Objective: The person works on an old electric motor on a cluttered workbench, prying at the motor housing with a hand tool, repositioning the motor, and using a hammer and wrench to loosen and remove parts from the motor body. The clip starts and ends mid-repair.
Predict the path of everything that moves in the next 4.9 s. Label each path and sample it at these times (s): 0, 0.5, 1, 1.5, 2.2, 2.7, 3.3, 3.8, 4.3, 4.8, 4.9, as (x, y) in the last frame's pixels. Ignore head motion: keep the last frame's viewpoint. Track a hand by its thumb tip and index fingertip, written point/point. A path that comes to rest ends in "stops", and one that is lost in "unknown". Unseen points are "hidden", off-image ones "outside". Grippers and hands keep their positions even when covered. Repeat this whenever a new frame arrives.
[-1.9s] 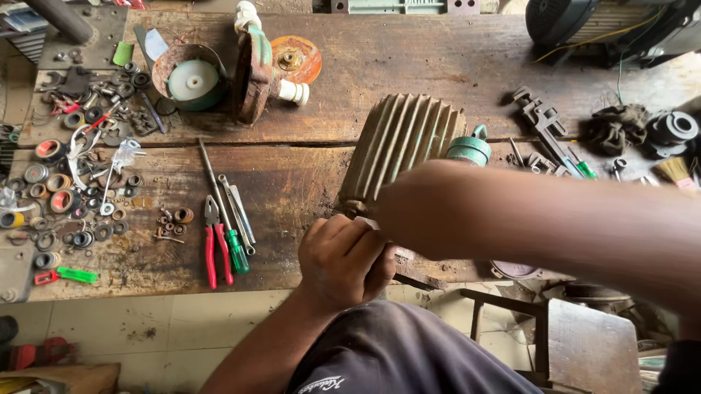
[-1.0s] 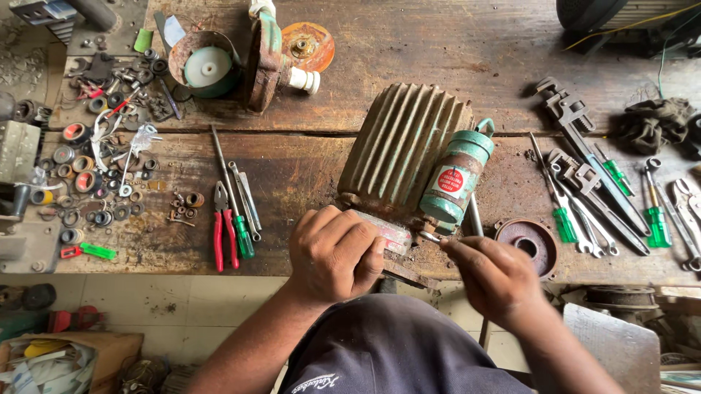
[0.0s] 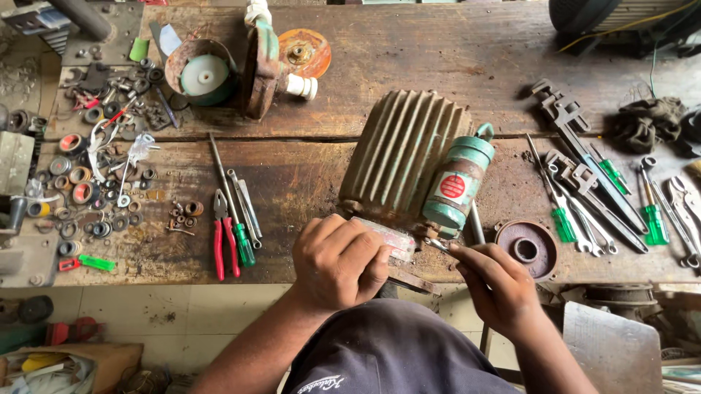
ribbed electric motor with teal capacitor: (407, 175) (409, 177) (405, 171) (410, 175) (405, 176) (404, 173) (401, 177) (401, 149) (413, 146) (409, 153) (404, 154)
small steel combination wrench: (445, 247) (441, 243) (451, 247) (462, 251) (458, 255) (456, 249) (458, 247) hidden hidden hidden hidden
left hand: (389, 246)/(375, 247) (391, 247)/(379, 248) (390, 241)/(374, 244) (381, 242)/(372, 245) (383, 240)/(368, 245) (384, 240)/(368, 243) (389, 244)/(375, 245) (391, 245)/(375, 242) (376, 232)/(359, 230) (351, 240)/(340, 222) (350, 237)/(331, 231)
right hand: (462, 268)/(456, 248) (478, 269)/(450, 244) (450, 230)/(417, 225) (470, 259)/(476, 240) (478, 267)/(485, 261) (477, 262)/(477, 256) (484, 271)/(480, 259) (362, 209)/(349, 199) (359, 218)/(354, 202) (349, 240)/(329, 203) (358, 243)/(347, 215)

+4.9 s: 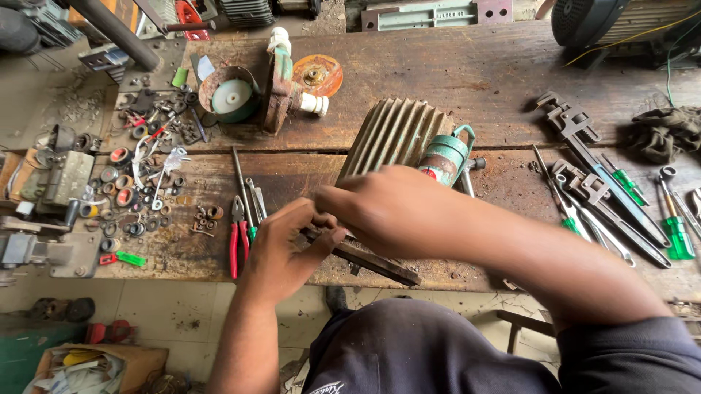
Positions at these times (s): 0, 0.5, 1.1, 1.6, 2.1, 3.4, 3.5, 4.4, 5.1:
small steel combination wrench: hidden (448, 260) (425, 252) (434, 236) (449, 211) (439, 242) (438, 232) (521, 278) (506, 247)
left hand: (343, 234)/(328, 228) (395, 245)/(388, 231) (389, 240)/(390, 227) (354, 212)/(349, 195) (339, 226)/(329, 209) (390, 240)/(392, 225) (393, 230)/(392, 211) (404, 217)/(397, 216) (390, 223)/(388, 226)
right hand: (346, 235)/(335, 210) (474, 272)/(489, 267) (436, 259)/(441, 249) (400, 227)/(378, 205) (468, 217)/(465, 195) (451, 252)/(451, 242) (457, 246)/(450, 231) (527, 263)/(545, 254) (499, 231)/(513, 219)

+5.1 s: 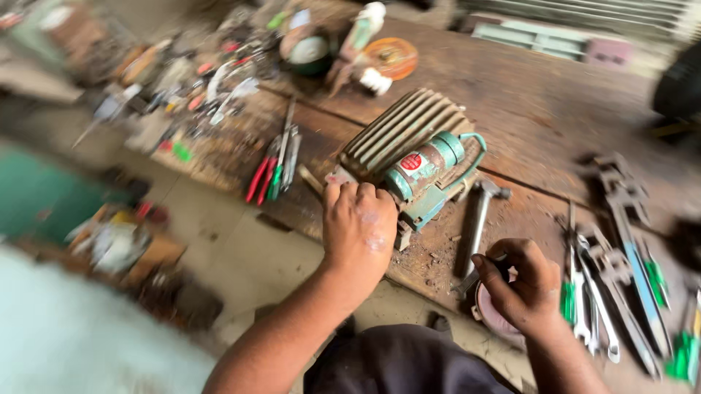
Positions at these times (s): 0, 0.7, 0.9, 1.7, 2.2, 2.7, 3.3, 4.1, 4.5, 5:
small steel combination wrench: (478, 275) (466, 235) (460, 238) (458, 247) (457, 251) (456, 250) (452, 249) (458, 253) stops
right hand: (479, 258)/(496, 252) (469, 232)/(486, 220) (465, 235)/(481, 224) (465, 245)/(480, 233) (462, 250)/(479, 235) (461, 251)/(476, 237) (458, 249)/(472, 236) (463, 253)/(478, 239) stops

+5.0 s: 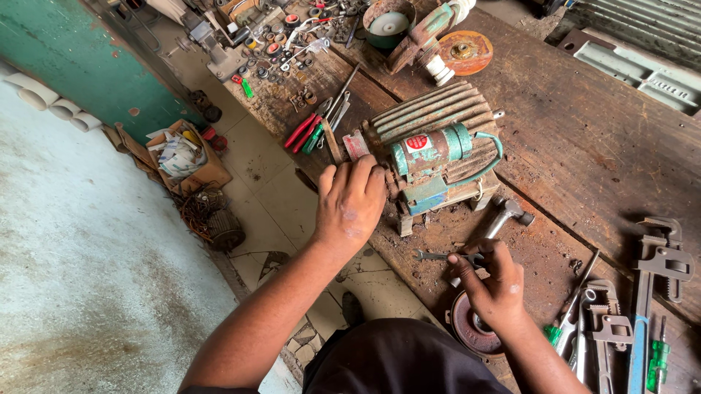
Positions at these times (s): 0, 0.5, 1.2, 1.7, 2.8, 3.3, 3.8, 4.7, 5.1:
ribbed electric motor with teal capacitor: (424, 144) (423, 143) (426, 145) (426, 146) hidden (415, 168) (415, 166) (431, 148) (426, 146)
small steel combination wrench: (450, 257) (449, 262) (456, 270) (457, 275) hidden hidden hidden hidden (428, 280)
right hand: (454, 259)/(471, 252) (453, 263)/(468, 257) (462, 271)/(478, 265) (464, 277)/(481, 269) (418, 238)/(403, 203) (435, 249)/(426, 207) (431, 277)/(422, 256) (426, 284)/(422, 263) (434, 276)/(429, 257)

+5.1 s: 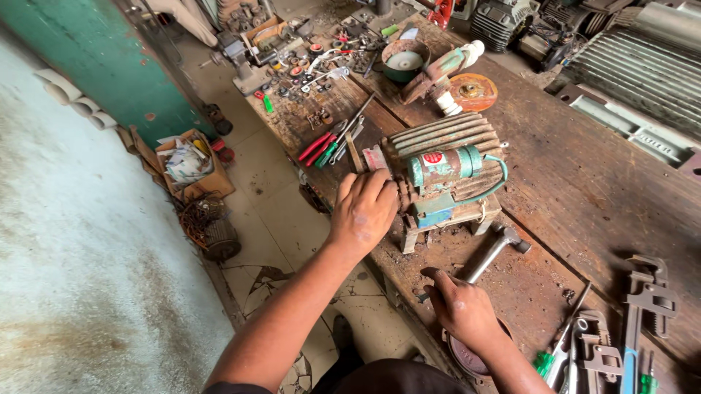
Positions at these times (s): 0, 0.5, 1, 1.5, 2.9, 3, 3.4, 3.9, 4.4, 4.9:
ribbed electric motor with teal capacitor: (435, 165) (436, 162) (427, 165) (427, 165) (427, 165) (427, 165) (427, 165) (435, 174) (437, 177) (433, 180)
small steel combination wrench: (425, 295) (445, 263) (469, 222) (332, 266) (341, 264) (368, 295) (401, 320) (381, 303) (380, 288) (428, 305)
small rusty bolt: hidden hidden (373, 196) (286, 139) hidden hidden hidden hidden hidden hidden
left hand: (395, 198)/(392, 188) (395, 198)/(393, 186) (368, 199)/(361, 191) (297, 132)/(288, 131) (327, 184)/(333, 175) (331, 180)/(341, 166) (396, 141)/(402, 137) (461, 137)/(516, 146) (443, 169)/(502, 156) (421, 164)/(453, 129)
right hand: (431, 292)/(428, 273) (448, 225)/(457, 206) (478, 220)/(487, 201) (357, 283)/(348, 269) (350, 286)/(358, 282) (383, 311)/(391, 309) (423, 332)/(416, 328) (385, 294)/(410, 302) (381, 283)/(407, 299) (438, 293)/(452, 299)

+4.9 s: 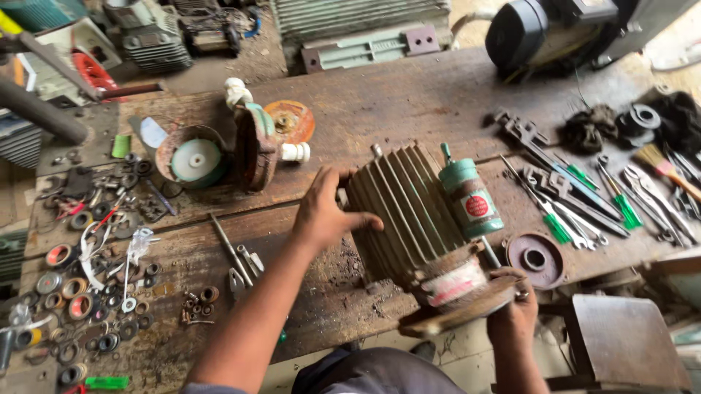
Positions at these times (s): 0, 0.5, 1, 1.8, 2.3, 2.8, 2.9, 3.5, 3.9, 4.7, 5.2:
ribbed electric motor with teal capacitor: (425, 227) (430, 246) (416, 232) (422, 232) (412, 226) (426, 230) (423, 228) (410, 228) (411, 223) (416, 227) (424, 223)
small steel combination wrench: (521, 294) (513, 237) (506, 179) (505, 311) (501, 327) (528, 246) (514, 212) (504, 213) stops
large green-handled screwdriver: (621, 201) (621, 201) (621, 201) (621, 201) (621, 201) (621, 201) (621, 201) (621, 201) (622, 198) (599, 218) (624, 178)
left hand: (383, 225)/(352, 172) (376, 286)/(338, 267) (378, 291)/(325, 264) (411, 306)/(394, 282) (478, 273)/(476, 255) (451, 261)/(452, 252) (441, 260)/(435, 249) (436, 249)/(404, 229) (436, 251)/(403, 229) (447, 251)/(422, 220) (463, 257)/(440, 222)
right hand: (503, 278)/(501, 266) (489, 204)/(485, 199) (477, 180)/(465, 168) (486, 304)/(488, 301) (482, 319)/(480, 318) (518, 246)/(514, 235) (502, 224)/(504, 216) (572, 235)/(583, 225) (613, 207)/(631, 197) (591, 206)/(596, 208) (584, 190)/(601, 203)

